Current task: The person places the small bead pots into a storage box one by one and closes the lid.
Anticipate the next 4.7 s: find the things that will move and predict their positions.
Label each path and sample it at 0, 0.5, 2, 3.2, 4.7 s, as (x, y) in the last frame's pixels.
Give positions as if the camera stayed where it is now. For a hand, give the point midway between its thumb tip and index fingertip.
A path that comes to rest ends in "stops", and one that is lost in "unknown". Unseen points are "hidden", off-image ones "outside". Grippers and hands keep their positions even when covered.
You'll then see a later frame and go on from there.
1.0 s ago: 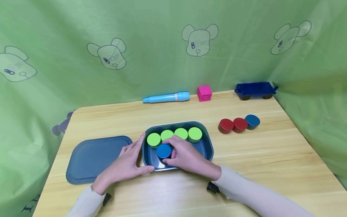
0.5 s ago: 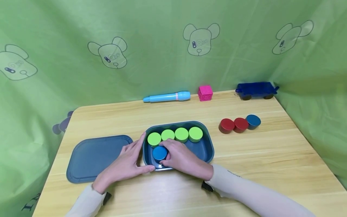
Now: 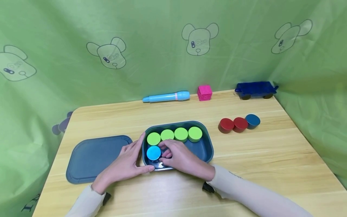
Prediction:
blue-lidded bead pot: (252, 121) (252, 121) (252, 121) (253, 120) (239, 123)
right hand: (168, 152) (175, 148) (241, 124) (259, 120) (245, 124)

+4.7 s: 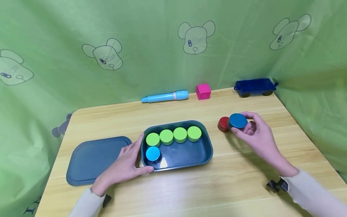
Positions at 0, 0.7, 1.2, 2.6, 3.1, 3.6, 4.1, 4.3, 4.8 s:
blue-lidded bead pot: (237, 122) (205, 135) (186, 144) (168, 151) stops
right hand: (244, 123) (212, 136) (194, 144) (180, 149) (183, 148) (199, 140) (221, 130) (232, 127) (250, 121)

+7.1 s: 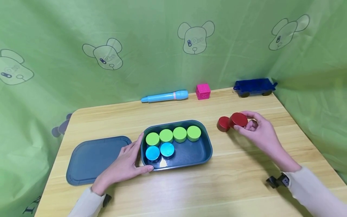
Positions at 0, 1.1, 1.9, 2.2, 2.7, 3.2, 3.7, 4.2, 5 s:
red-lidded bead pot: (239, 121) (195, 141) (183, 148) stops
right hand: (246, 121) (202, 141) (191, 148) (190, 146) (196, 142) (214, 133) (232, 123) stops

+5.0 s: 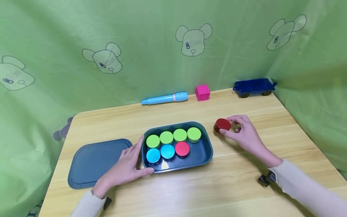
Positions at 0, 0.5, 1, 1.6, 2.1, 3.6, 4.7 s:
red-lidded bead pot: (222, 126) (215, 130) (203, 138) (198, 146) stops
right hand: (231, 125) (222, 129) (210, 138) (206, 146) (206, 147) (209, 141) (210, 141)

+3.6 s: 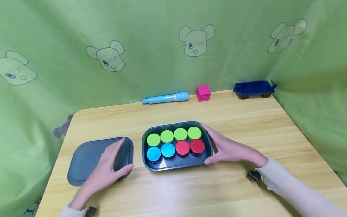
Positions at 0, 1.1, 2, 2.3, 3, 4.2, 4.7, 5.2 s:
dark blue storage box lid: (100, 161) (101, 161) (101, 161) (98, 159) (96, 153) (139, 139) (162, 136) (176, 133)
left hand: (138, 150) (85, 156) (84, 159) (77, 159) (73, 156) (116, 137) (135, 134) (148, 133)
right hand: (209, 140) (210, 141) (211, 141) (210, 141) (210, 137) (183, 128) (200, 123) (215, 121)

